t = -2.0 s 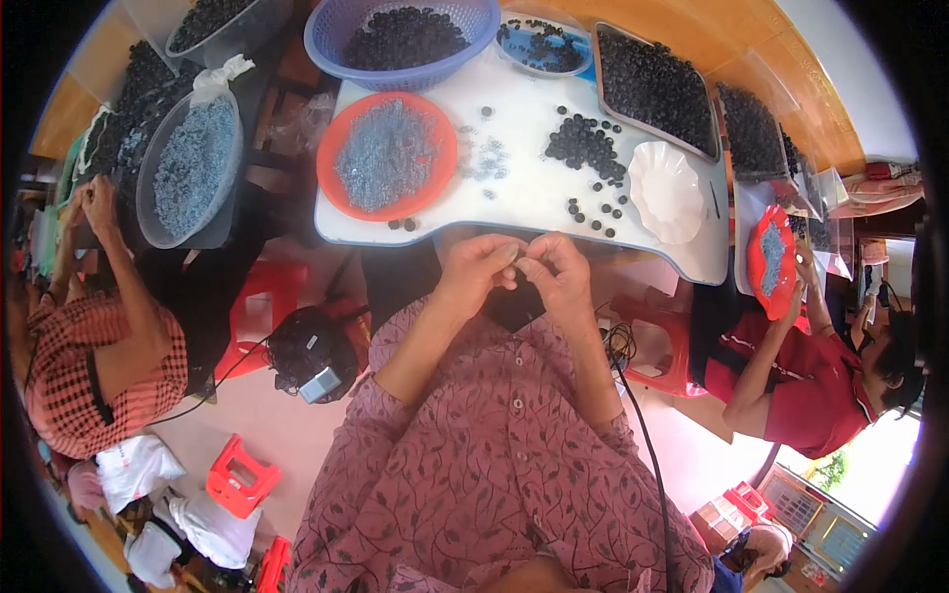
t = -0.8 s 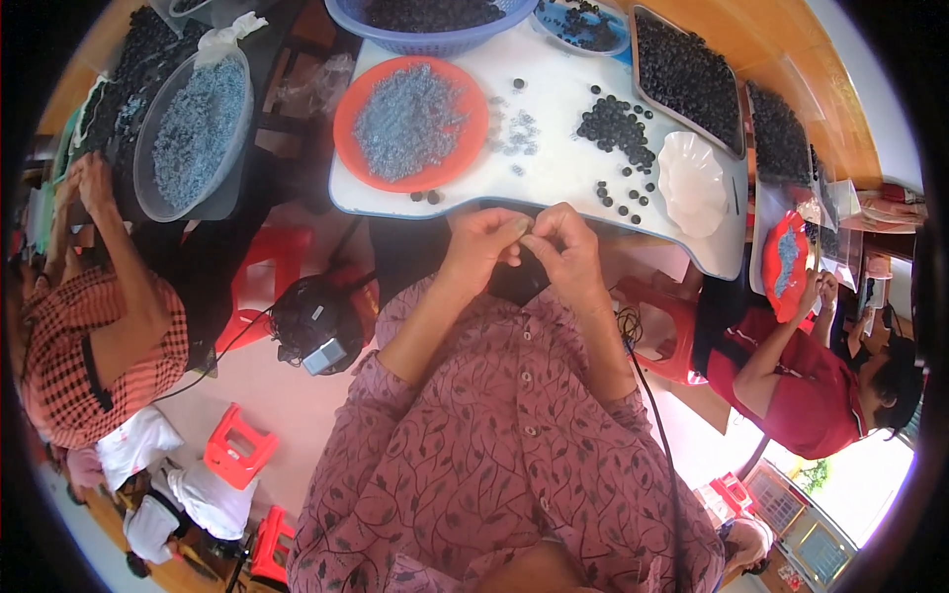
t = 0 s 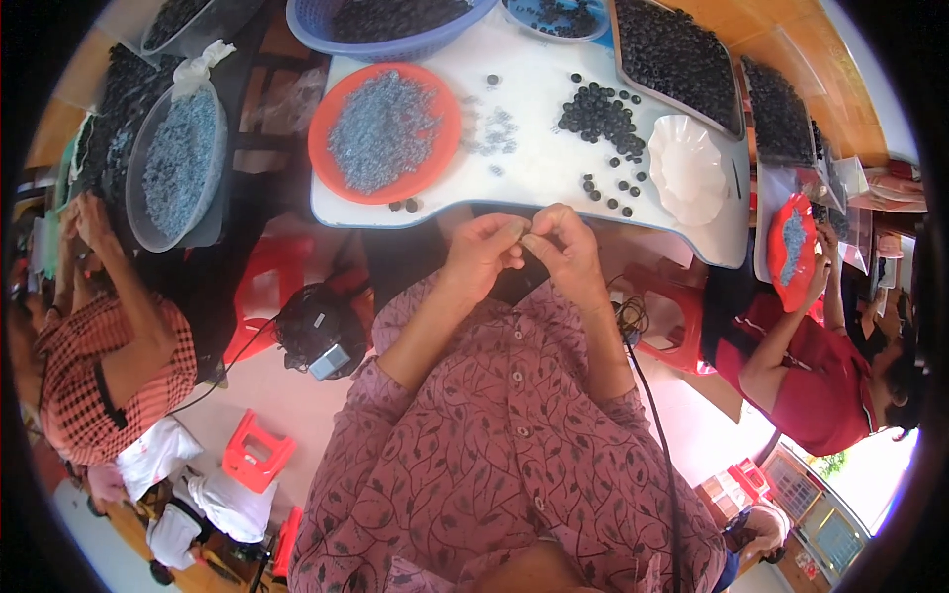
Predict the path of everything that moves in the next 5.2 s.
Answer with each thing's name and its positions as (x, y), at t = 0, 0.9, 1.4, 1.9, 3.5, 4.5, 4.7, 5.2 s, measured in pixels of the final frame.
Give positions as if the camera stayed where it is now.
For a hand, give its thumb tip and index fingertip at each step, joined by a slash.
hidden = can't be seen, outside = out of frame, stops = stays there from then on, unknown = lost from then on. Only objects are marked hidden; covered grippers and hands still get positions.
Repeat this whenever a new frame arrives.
small black plastic wheel: hidden hidden (528, 223) (538, 203) stops
left hand: (516, 224)/(524, 224) (514, 217)/(522, 216) (516, 218)/(522, 214) (500, 211)/(511, 211) (504, 218)/(517, 219) (497, 218)/(511, 215) stops
right hand: (529, 236)/(542, 232) (526, 228)/(539, 223) (529, 226)/(533, 224) (545, 205)/(552, 201) (607, 189)/(609, 183) (561, 140)/(560, 132) (562, 150)/(561, 144) (528, 224)/(533, 203)

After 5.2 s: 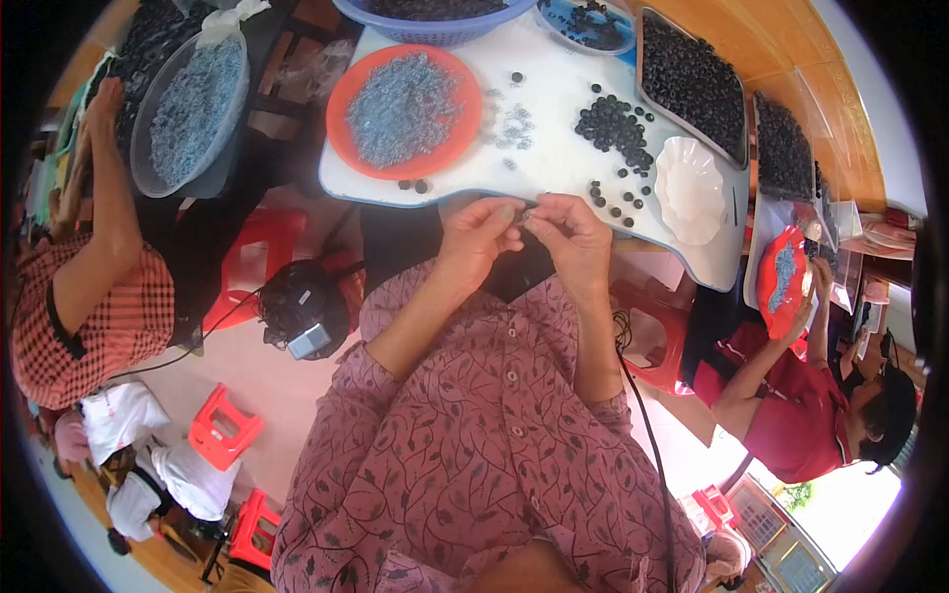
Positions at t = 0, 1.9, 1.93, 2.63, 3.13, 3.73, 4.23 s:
small black wheel with axle: (519, 215) (531, 237) (529, 236) (520, 227) (517, 229) (516, 212) (515, 208)
left hand: (507, 209)/(519, 204) (523, 228)/(536, 228) (521, 226)/(535, 226) (510, 219)/(527, 217) (504, 219)/(522, 217) (498, 206)/(517, 203) (497, 204)/(518, 196)
right hand: (534, 220)/(541, 200) (589, 205)/(591, 200) (596, 199)/(597, 196) (601, 178)/(605, 177) (601, 172)/(603, 169) (562, 186)/(562, 175) (548, 213)/(547, 197)

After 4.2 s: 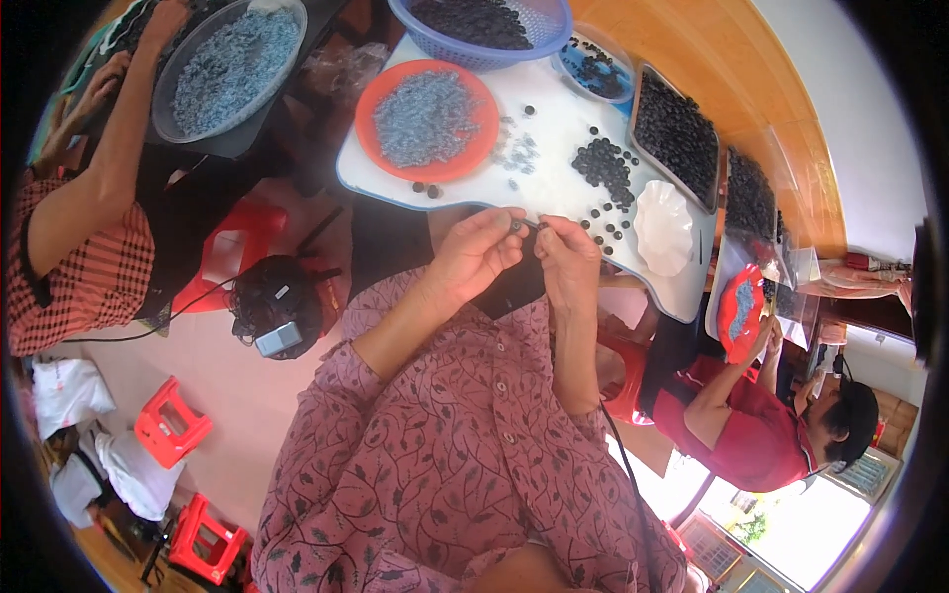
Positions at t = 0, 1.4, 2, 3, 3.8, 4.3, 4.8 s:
small black wheel with axle: (517, 224) (514, 233) hidden (511, 249) hidden hidden hidden
small black plastic wheel: (537, 225) (519, 233) hidden hidden hidden hidden hidden
left hand: (502, 219)/(520, 214) (502, 227)/(515, 221) (499, 234)/(507, 230) (498, 239)/(508, 237) (509, 55)/(507, 66) (516, 133)/(515, 134) (504, 194)/(502, 186)
right hand: (545, 233)/(545, 218) (522, 240)/(527, 229) (510, 247)/(514, 238) (524, 257)/(533, 232) (520, 257)/(525, 239) (544, 241)/(547, 232) (545, 229)/(548, 221)

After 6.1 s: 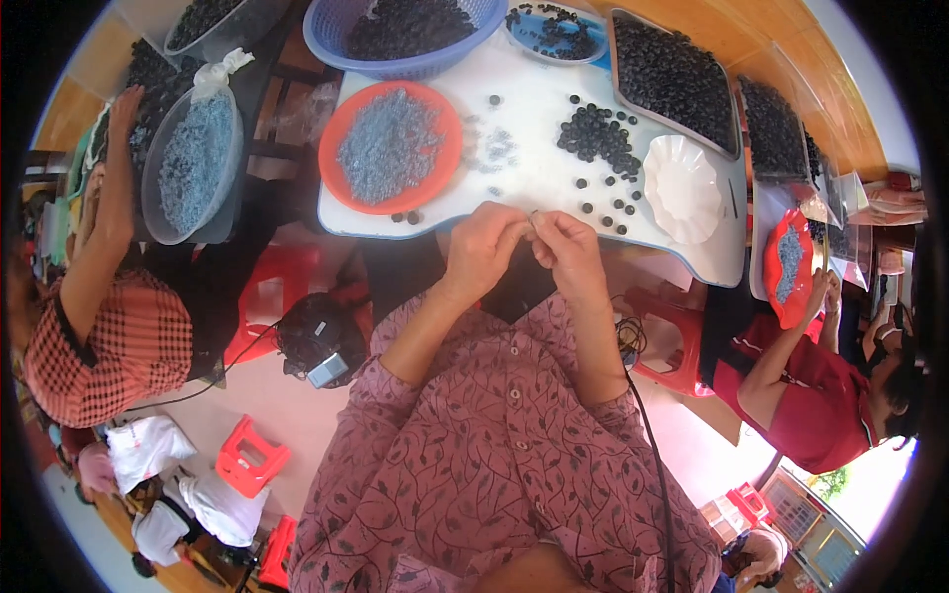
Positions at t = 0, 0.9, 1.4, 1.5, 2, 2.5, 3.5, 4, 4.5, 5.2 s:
right hand: (541, 216)/(530, 227) (540, 227)/(532, 235) (535, 229)/(531, 230) (538, 229)/(532, 229) (543, 228)/(533, 234) (537, 229)/(540, 231) (533, 237)/(542, 232) (538, 235)/(540, 230) (544, 234)/(543, 229) (547, 227)/(550, 223)

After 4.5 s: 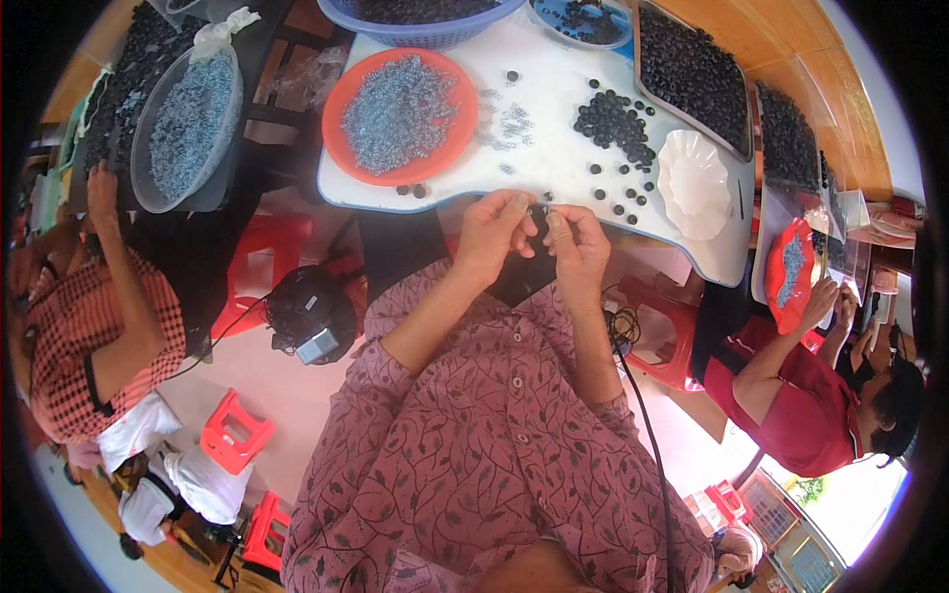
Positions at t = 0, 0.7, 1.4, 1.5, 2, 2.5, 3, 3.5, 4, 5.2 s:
small translucent blue plastic piece: (547, 211) (554, 203) (571, 203) (563, 204) (544, 227) (546, 223) (548, 220) (549, 217) (550, 220) (558, 216)
left hand: (524, 198)/(534, 201) (528, 199)/(534, 199) (524, 214)/(532, 200) (525, 215)/(534, 201) (538, 224)/(545, 215) (564, 213)/(560, 204) (559, 214)/(556, 208) (541, 215)/(548, 222) (541, 220)/(547, 221) (529, 208)/(538, 218)
right hand: (554, 217)/(553, 212) (557, 211)/(560, 207) (574, 211)/(579, 199) (569, 215)/(574, 204) (549, 233)/(550, 233) (587, 207)/(590, 205) (588, 215)/(590, 207) (556, 227)/(558, 215) (555, 229)/(556, 223) (559, 226)/(565, 221)

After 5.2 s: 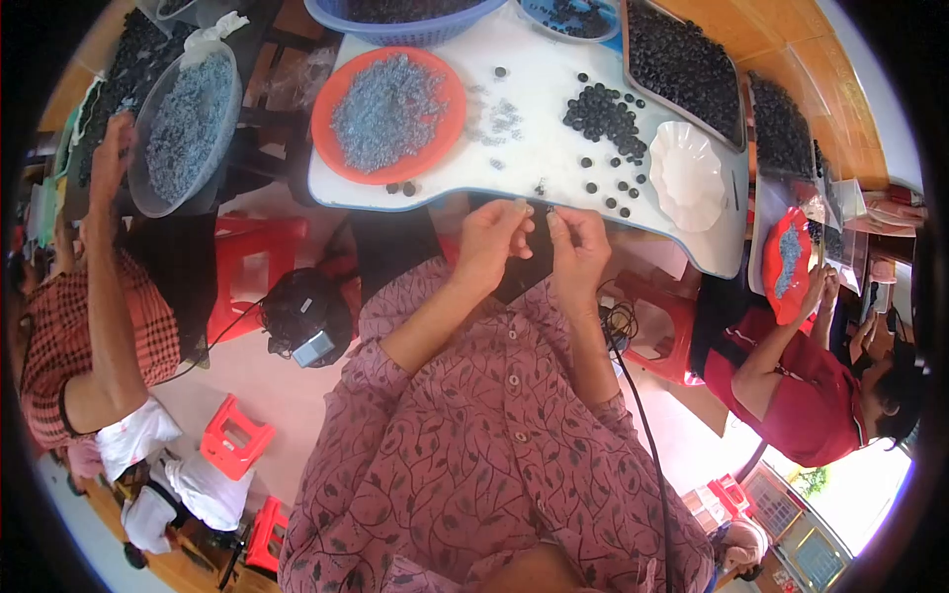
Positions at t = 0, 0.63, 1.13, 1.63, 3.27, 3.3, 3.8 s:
left hand: (520, 203)/(530, 213) (523, 211)/(530, 209) (531, 217)/(538, 213) (550, 191)/(551, 184) (516, 210)/(529, 197) stops

